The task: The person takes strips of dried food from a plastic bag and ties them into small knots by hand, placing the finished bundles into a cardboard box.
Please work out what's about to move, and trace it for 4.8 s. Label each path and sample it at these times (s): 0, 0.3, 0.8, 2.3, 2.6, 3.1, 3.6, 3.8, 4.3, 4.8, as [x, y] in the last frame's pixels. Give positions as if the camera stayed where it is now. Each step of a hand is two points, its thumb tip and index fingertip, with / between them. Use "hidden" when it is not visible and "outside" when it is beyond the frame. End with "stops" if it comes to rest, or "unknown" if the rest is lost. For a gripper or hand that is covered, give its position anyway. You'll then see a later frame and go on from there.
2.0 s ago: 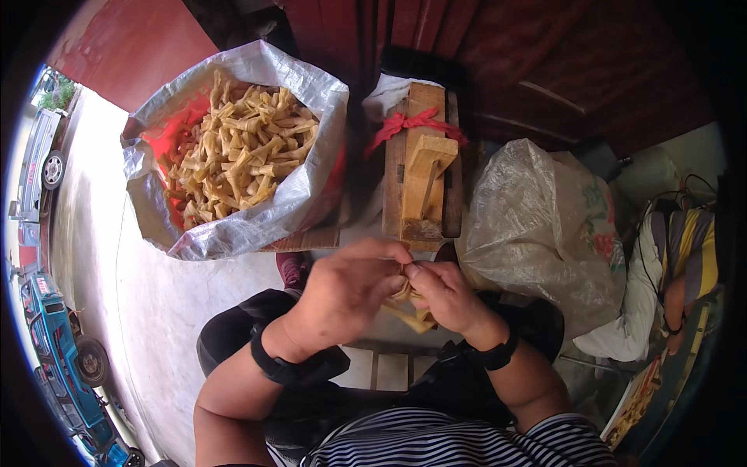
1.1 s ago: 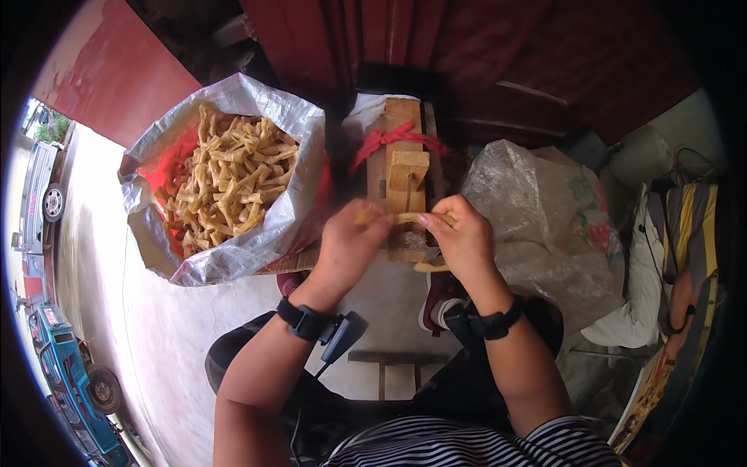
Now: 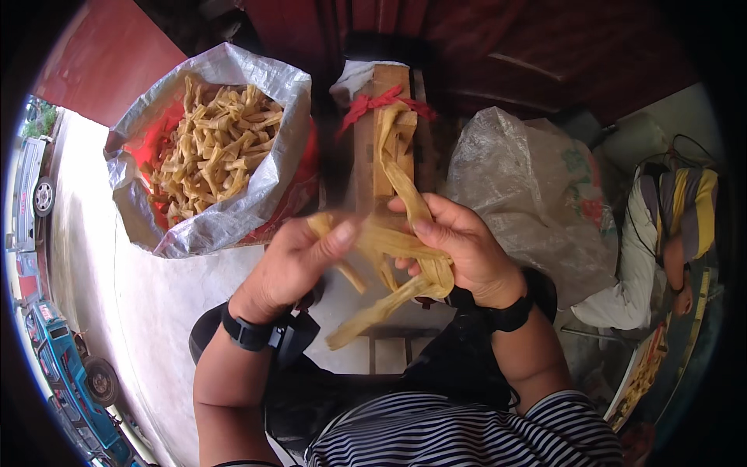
long yellow tofu skin strip: [403, 243] [370, 218] [410, 229] [381, 293] [413, 337] [381, 279] [380, 263] [367, 277] [387, 259] [426, 210]
left hand: [353, 222]/[365, 222] [337, 221]/[355, 214] [307, 209]/[312, 200] [391, 276]/[387, 290] [433, 364]/[441, 353] [373, 283]/[384, 255] [372, 271]/[375, 261] [351, 252]/[358, 256] [367, 247]/[361, 240] [358, 176]/[357, 183]
right hand: [419, 225]/[390, 212] [401, 233]/[397, 192] [512, 219]/[493, 192] [387, 302]/[400, 292] [400, 282]/[414, 271] [388, 255]/[372, 251] [379, 256]/[379, 265] [401, 266]/[380, 298] [393, 246]/[397, 263] [414, 182]/[429, 179]

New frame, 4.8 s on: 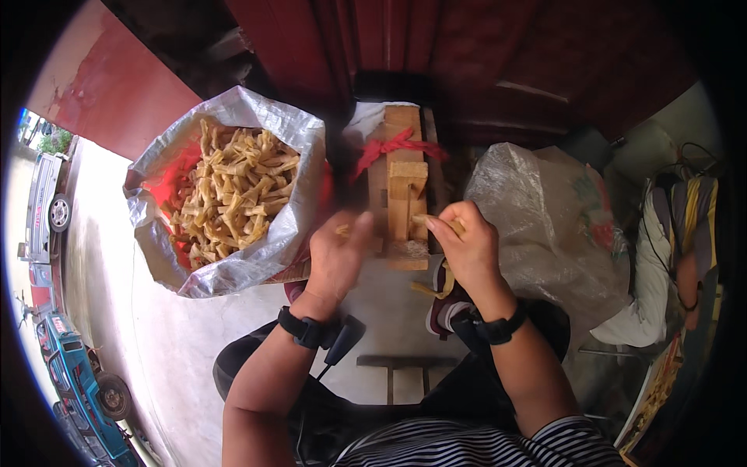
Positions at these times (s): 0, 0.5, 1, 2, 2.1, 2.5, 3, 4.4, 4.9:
long yellow tofu skin strip: [441, 251] [420, 346] [393, 294] [394, 314] [402, 309] [431, 227] [403, 331] [401, 310] [393, 294]
left hand: [375, 221]/[374, 226] [437, 367]/[439, 369] [387, 303]/[393, 281] [386, 300]/[380, 290] [382, 294]/[374, 288] [377, 224]/[372, 230] [410, 332]/[410, 335] [389, 306]/[395, 298] [394, 304]/[389, 282]
right hand: [429, 224]/[443, 222] [422, 292]/[425, 292] [410, 283]/[404, 279] [404, 292]/[406, 328] [407, 291]/[410, 309] [421, 222]/[436, 222] [410, 303]/[405, 293] [402, 292]/[397, 313] [400, 293]/[399, 318]

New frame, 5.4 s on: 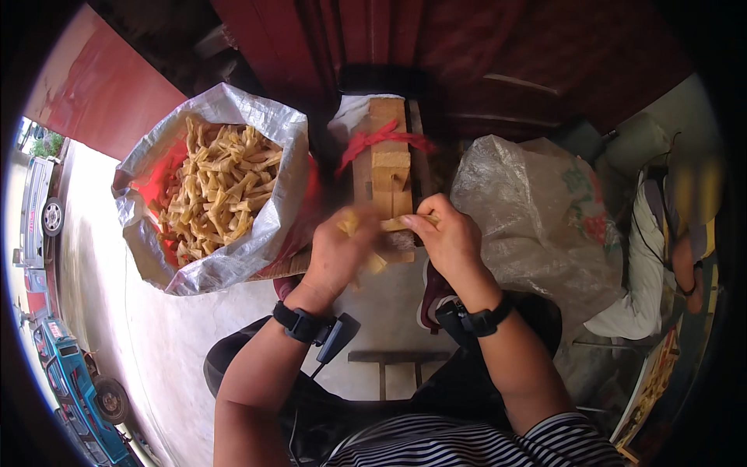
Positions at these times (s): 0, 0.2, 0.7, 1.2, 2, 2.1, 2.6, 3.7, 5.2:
long yellow tofu skin strip: [394, 223] [414, 216] [378, 274] [420, 343] [377, 284] [379, 284] [386, 299] [446, 244] [380, 284]
left hand: [370, 223]/[369, 219] [352, 215]/[348, 219] [357, 268]/[361, 243] [443, 360]/[457, 352] [377, 288]/[385, 255] [380, 295]/[390, 268] [372, 303]/[380, 292] [424, 304]/[425, 313] [367, 295]/[371, 279]
right hand: [409, 217]/[426, 218] [419, 213]/[435, 212] [370, 292]/[386, 284] [400, 293]/[407, 294] [396, 266]/[383, 272] [399, 278]/[391, 276] [381, 286]/[375, 298] [486, 212]/[491, 191] [395, 296]/[391, 278]

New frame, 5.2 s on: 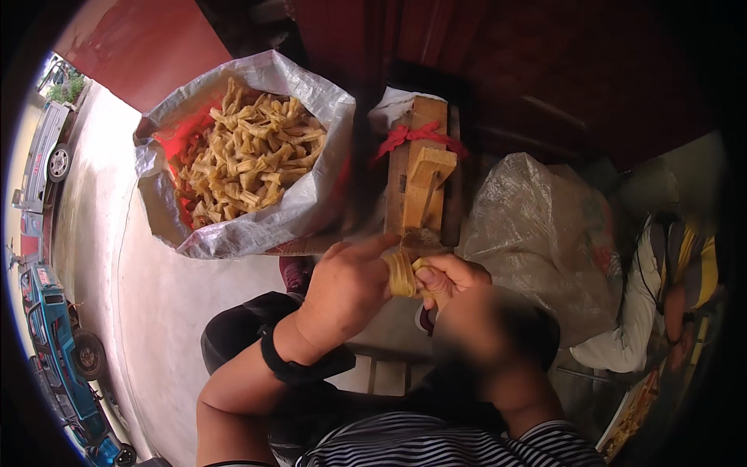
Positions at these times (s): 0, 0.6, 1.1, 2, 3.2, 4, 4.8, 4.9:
long yellow tofu skin strip: [404, 276] [392, 282] [400, 271] [388, 221] hidden hidden hidden hidden
clear printed plastic bag: [540, 243] [540, 243] [540, 243] [540, 243] [553, 260] [572, 262] [548, 250] [550, 249]
large bunch of tofu skin strips: hidden hidden hidden hidden hidden [576, 263] [553, 257] [554, 257]
left hand: [390, 285]/[396, 269] [368, 265]/[375, 263] [395, 272]/[394, 263] [394, 208]/[399, 216] [468, 334]/[476, 316] [479, 352]/[487, 333] [478, 347]/[483, 333] [473, 348]/[478, 333]
right hand: [418, 289]/[415, 271] [428, 271]/[412, 278] [432, 258]/[426, 268] [418, 249]/[426, 222] [550, 294]/[545, 298] [593, 265]/[592, 254] [569, 241]/[574, 231] [567, 243]/[572, 233]

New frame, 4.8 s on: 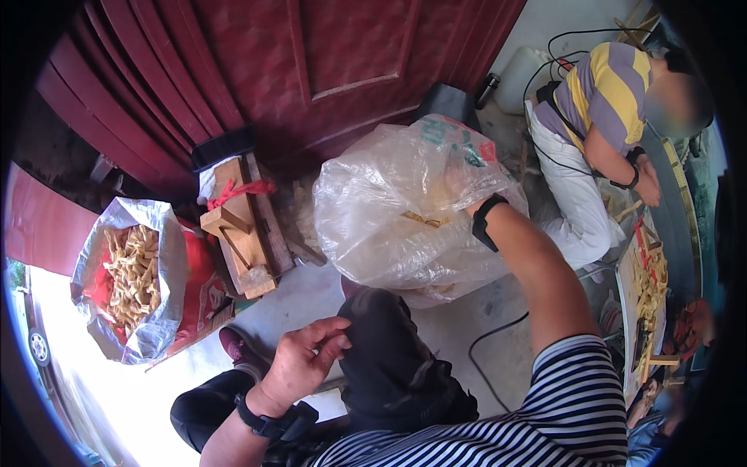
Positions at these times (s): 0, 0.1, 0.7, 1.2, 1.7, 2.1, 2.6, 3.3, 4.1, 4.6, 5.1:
clear printed plastic bag: [414, 210] [414, 208] [407, 200] [372, 289] hidden hidden [397, 243] [407, 250] [404, 192] [406, 216] [362, 207]
large bunch of tofu skin strips: [434, 210] [434, 210] [409, 212] hidden outside [275, 401] [261, 377] [244, 382] [304, 334] [301, 326] [249, 331]
left hand: [344, 343]/[347, 327] [341, 345]/[343, 330] [342, 317]/[343, 293] [410, 351]/[383, 269] [387, 430]/[260, 324] [221, 392]/[156, 341] [138, 394]/[108, 377] [190, 392]/[165, 378] [305, 374]/[294, 358] [285, 349]/[280, 344] [403, 260]/[397, 219]
right hand: [439, 187]/[442, 173] [437, 190]/[439, 177] [435, 196]/[435, 177] [580, 333]/[543, 222] unknown

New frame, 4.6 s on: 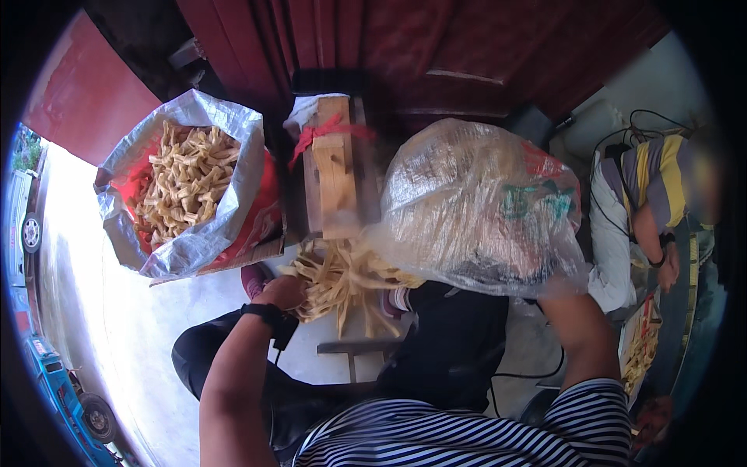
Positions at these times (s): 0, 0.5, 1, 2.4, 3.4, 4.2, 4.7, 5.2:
clear printed plastic bag: [479, 210] [469, 188] [479, 190] [487, 201] stops
large bunch of tofu skin strips: [342, 280] [331, 270] [375, 258] [341, 287] stops
long yellow tofu skin strip: hidden hidden hidden [413, 381] [319, 278] [337, 237] [350, 263] [325, 252]
left hand: [315, 299]/[310, 292] [476, 248]/[485, 210] [387, 268]/[383, 247] [398, 348]/[433, 325] [257, 201]/[254, 169] [320, 244]/[332, 238] [339, 283]/[350, 258] [318, 259]/[321, 244]
right hand: [511, 230]/[512, 210] [498, 255]/[493, 236] [493, 183]/[499, 169] [389, 462]/[384, 446] [362, 307]/[358, 324] [334, 246]/[342, 231] [343, 258]/[336, 254] [332, 254]/[334, 246]

